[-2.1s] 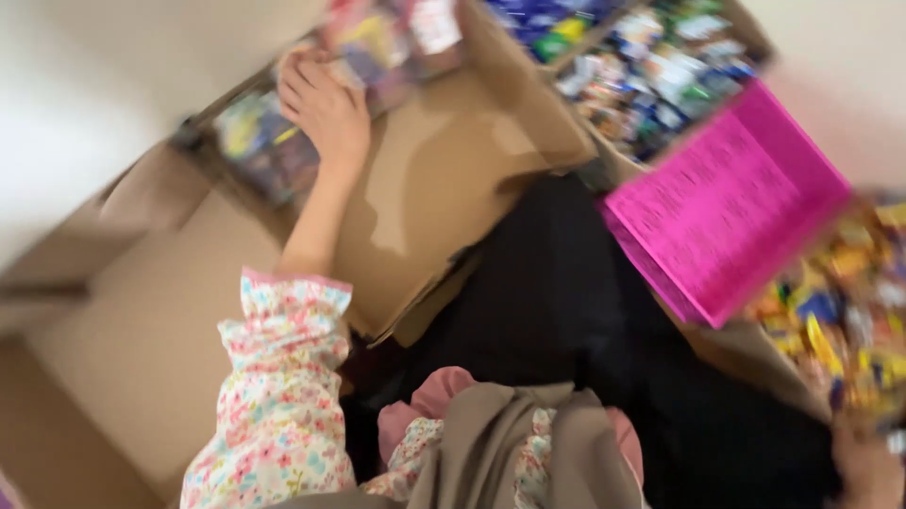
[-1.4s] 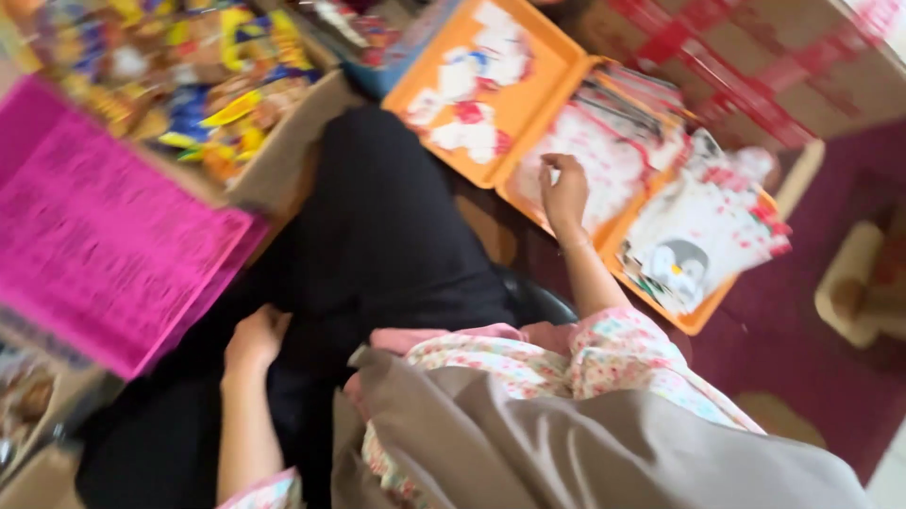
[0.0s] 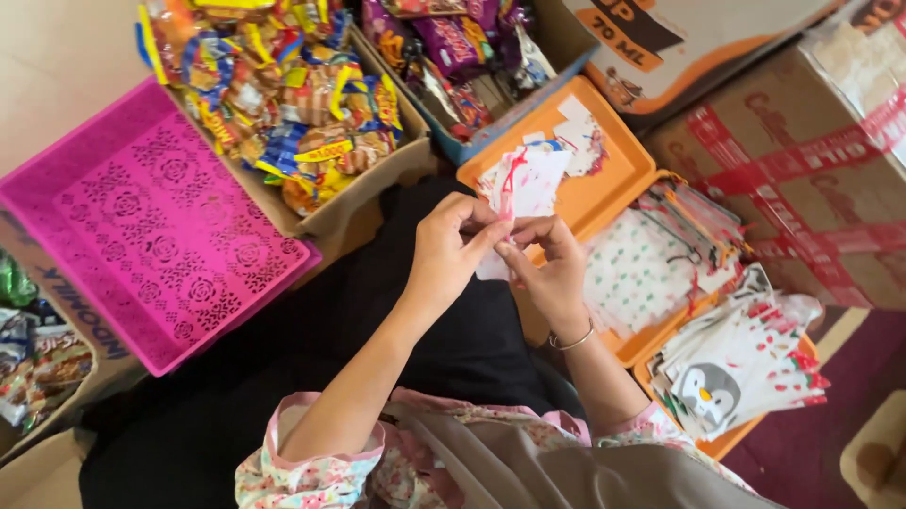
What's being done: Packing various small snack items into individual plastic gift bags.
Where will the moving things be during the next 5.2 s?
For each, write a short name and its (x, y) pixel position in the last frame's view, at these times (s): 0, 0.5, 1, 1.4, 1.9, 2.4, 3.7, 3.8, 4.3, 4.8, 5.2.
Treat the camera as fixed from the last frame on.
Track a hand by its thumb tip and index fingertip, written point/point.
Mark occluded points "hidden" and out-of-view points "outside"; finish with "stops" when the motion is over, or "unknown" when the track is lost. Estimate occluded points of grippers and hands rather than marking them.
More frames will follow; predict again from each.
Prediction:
translucent gift bag with red drawstring: (521, 198) (448, 177) (440, 199) (419, 196) (431, 196) (397, 226) (238, 247) (234, 249) (207, 259) (162, 292) (32, 378)
red Superman snack packet: hidden hidden (443, 94) (456, 87) (552, 125) (462, 215) (247, 265) (243, 266) (214, 277) hidden hidden
yellow and brown Migelas snack packet: hidden hidden hidden hidden hidden hidden (288, 113) (289, 107) (274, 122) (193, 288) (11, 405)
left hand: (508, 223)/(495, 222) (436, 211)/(441, 200) (402, 233)/(401, 189) (389, 224)/(385, 184) (406, 230)/(407, 177) (411, 259)/(410, 217) (228, 283)/(192, 232) (222, 286)/(182, 233) (198, 301)/(155, 243) (175, 337)/(119, 281) (68, 403)/outside
right hand: (497, 245)/(520, 243) (488, 149)/(493, 144) (441, 122)/(432, 99) (450, 140)/(463, 79) (569, 130)/(586, 147) (492, 226)/(513, 242) (321, 129)/(291, 101) (306, 126)/(285, 86) (275, 148)/(278, 111) (224, 284)/(219, 261) (119, 356)/(101, 350)

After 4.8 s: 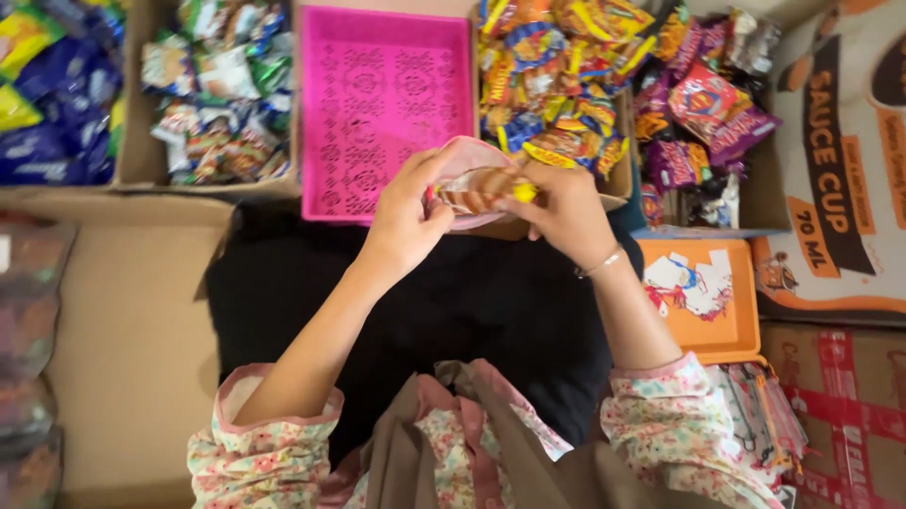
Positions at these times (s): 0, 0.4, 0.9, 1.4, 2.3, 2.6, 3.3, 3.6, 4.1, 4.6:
translucent gift bag with red drawstring: (470, 177) (342, 165) (74, 130) (99, 166) (165, 195) (135, 162) outside outside outside (5, 176)
yellow and brown Migelas snack packet: (484, 189) (326, 173) (78, 148) (97, 178) hidden hidden hidden hidden hidden hidden
blue Pilus snack packet: hidden hidden hidden (228, 91) (175, 146) (144, 177) outside outside outside (0, 174)
left hand: (439, 212)/(462, 149) (350, 200)/(351, 137) (65, 179)/outside (101, 222)/(33, 155) (221, 222)/(169, 151) (151, 213)/(78, 139) outside outside outside (26, 227)/outside
right hand: (506, 204)/(514, 185) (386, 194)/(376, 180) (257, 93)/(228, 84) (223, 116)/(214, 84) (254, 164)/(235, 156) (156, 143)/(101, 124) (125, 124)/(97, 115) (106, 150)/(97, 133) (105, 127)/(103, 122) (144, 62)/(176, 53)

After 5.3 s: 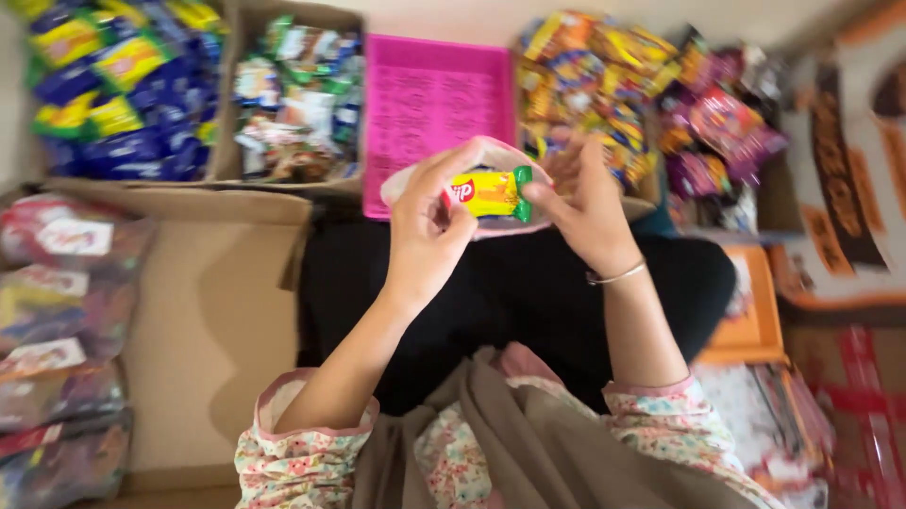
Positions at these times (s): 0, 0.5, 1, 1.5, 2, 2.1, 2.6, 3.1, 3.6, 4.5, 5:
translucent gift bag with red drawstring: (474, 187) (639, 272) (814, 367) (760, 310) (790, 309) (792, 307) (777, 301) (766, 310) (743, 327) (745, 396) (745, 372)
yellow and green Siip packet: (488, 194) (675, 284) hidden hidden hidden hidden hidden hidden hidden hidden hidden
red birthday gift tag: hidden hidden hidden (765, 324) (765, 324) (769, 312) (813, 318) outside outside outside outside
left hand: (464, 216)/(484, 151) (620, 275)/(646, 199) (682, 260)/(703, 254) (753, 238)/(763, 219) (804, 322)/(807, 278) (805, 321)/(806, 277) (790, 310)/(781, 273) (768, 332)/(774, 295) (729, 341)/(764, 323) (794, 347)/(785, 350) (791, 341)/(780, 352)
right hand: (522, 189)/(557, 152) (712, 335)/(696, 342) outside outside (673, 327)/(684, 314) (669, 328)/(680, 315) (753, 332)/(761, 331) (822, 355)/(839, 337) (777, 345)/(816, 308) (851, 364)/(846, 365) (829, 325)/(855, 327)

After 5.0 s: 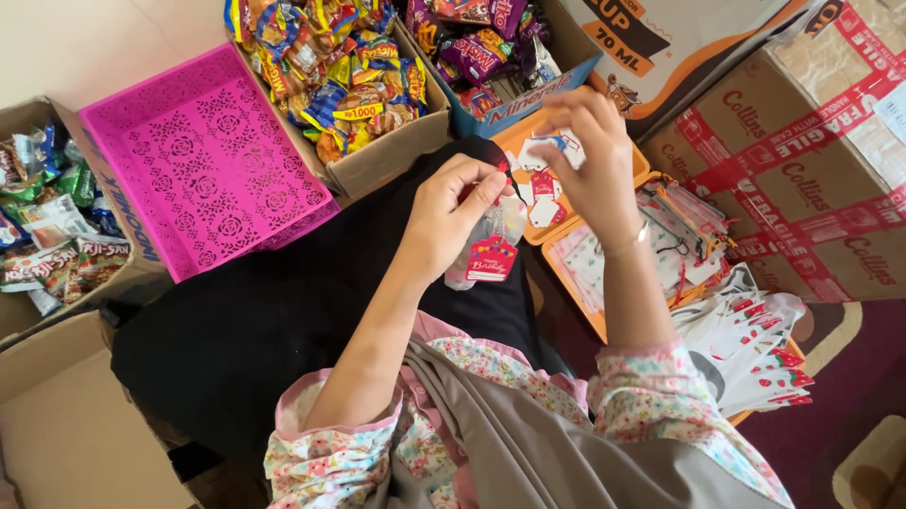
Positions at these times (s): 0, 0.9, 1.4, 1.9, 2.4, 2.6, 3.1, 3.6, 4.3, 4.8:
translucent gift bag with red drawstring: (488, 233) (497, 232) (486, 238) (496, 245) (426, 195) (367, 183) (137, 285) (2, 408) outside outside
red birthday gift tag: (491, 259) (518, 242) (504, 262) (536, 247) (352, 265) (166, 322) outside outside hidden hidden
left hand: (501, 184)/(506, 198) (513, 173)/(520, 183) (498, 177)/(508, 167) (505, 227)/(514, 203) (393, 196)/(372, 175) (294, 213)/(263, 195) outside outside outside (312, 302)/(308, 317)
right hand: (534, 149)/(543, 140) (520, 167)/(514, 162) (683, 129)/(661, 138) (706, 141)/(679, 144) (454, 202)/(463, 197) (385, 238)/(386, 247) (339, 238)/(324, 231) (358, 277)/(353, 276) (352, 271)/(344, 267) (612, 182)/(609, 178)

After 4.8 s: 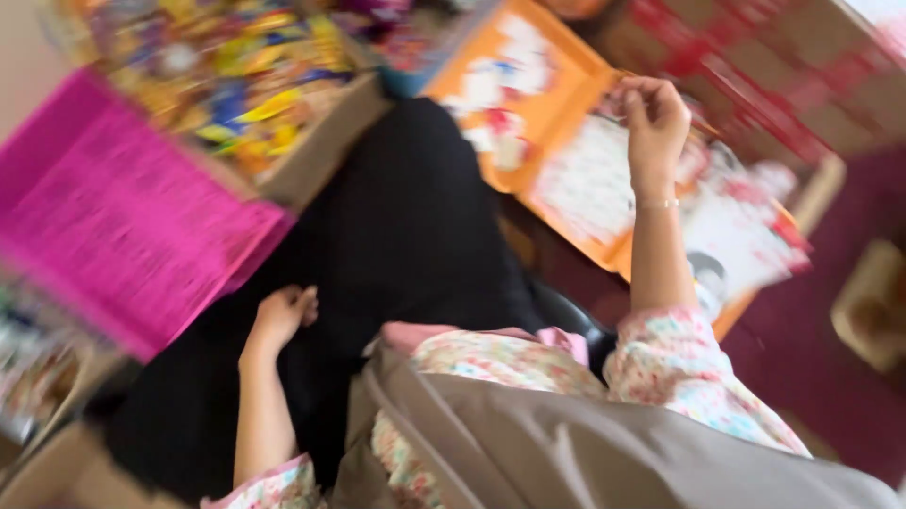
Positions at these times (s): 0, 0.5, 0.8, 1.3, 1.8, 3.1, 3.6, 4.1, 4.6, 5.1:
green-patterned gift bag with dark drawstring: (587, 181) (587, 181) (622, 211) (565, 117) (470, 133) (400, 99) (371, 72) (270, 70) (217, 125) (189, 156)
purple Twistko snack packet: hidden hidden hidden hidden hidden outside (429, 109) (314, 121) (202, 132) (128, 174)
yellow and brown Migelas snack packet: hidden hidden hidden hidden hidden hidden hidden hidden (103, 7) (154, 11)
left hand: (305, 293)/(306, 307) (327, 277)/(322, 296) (329, 277)/(326, 299) (541, 166)/(526, 145) (453, 139)/(443, 137) (357, 132)/(347, 47) (395, 125)/(384, 44) (337, 148)/(331, 74) (227, 169)/(169, 96) (149, 212)/(70, 145)
right hand: (622, 105)/(618, 100) (683, 196)/(682, 172) (676, 189)/(681, 181) (606, 152)/(622, 160) (465, 150)/(486, 131) outside (456, 127)/(489, 152) (363, 114)/(358, 116) (224, 113)/(217, 101) (177, 27)/(139, 2)

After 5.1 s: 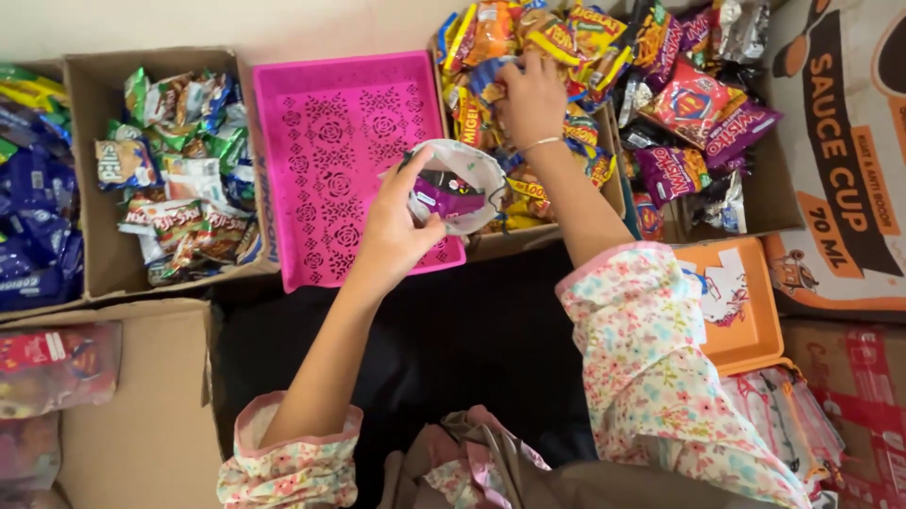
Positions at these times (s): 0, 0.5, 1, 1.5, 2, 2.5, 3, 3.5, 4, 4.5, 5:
green-patterned gift bag with dark drawstring: (456, 187) (401, 197) (232, 235) (122, 283) (117, 295) outside outside outside (302, 249) (572, 280) (722, 363)
yellow and brown Migelas snack packet: (503, 82) (414, 203) (229, 233) (128, 285) hidden hidden hidden hidden hidden hidden hidden
white and green Aji-San snack packet: (219, 233) (219, 233) (203, 240) (184, 248) (162, 258) outside outside outside (292, 284) (575, 266) (699, 327)
blue Oreo packet: hidden hidden hidden hidden hidden hidden hidden (44, 185) (344, 246) (577, 315) (726, 402)
left hand: (435, 224)/(433, 156) (394, 240)/(372, 171) (246, 272)/(181, 211) (157, 315)/(48, 265) (148, 322)/(43, 273) outside outside outside (337, 281)/(302, 206) (555, 322)/(589, 249) (723, 383)/(744, 319)
right hand: (508, 99)/(503, 75) (456, 197)/(454, 172) (246, 212)/(229, 192) (281, 211)/(278, 205) (171, 261)/(162, 230) outside (90, 238)/(103, 230) (102, 191)/(83, 186) (360, 246)/(358, 224) (635, 310)/(652, 281) (784, 426)/(771, 423)

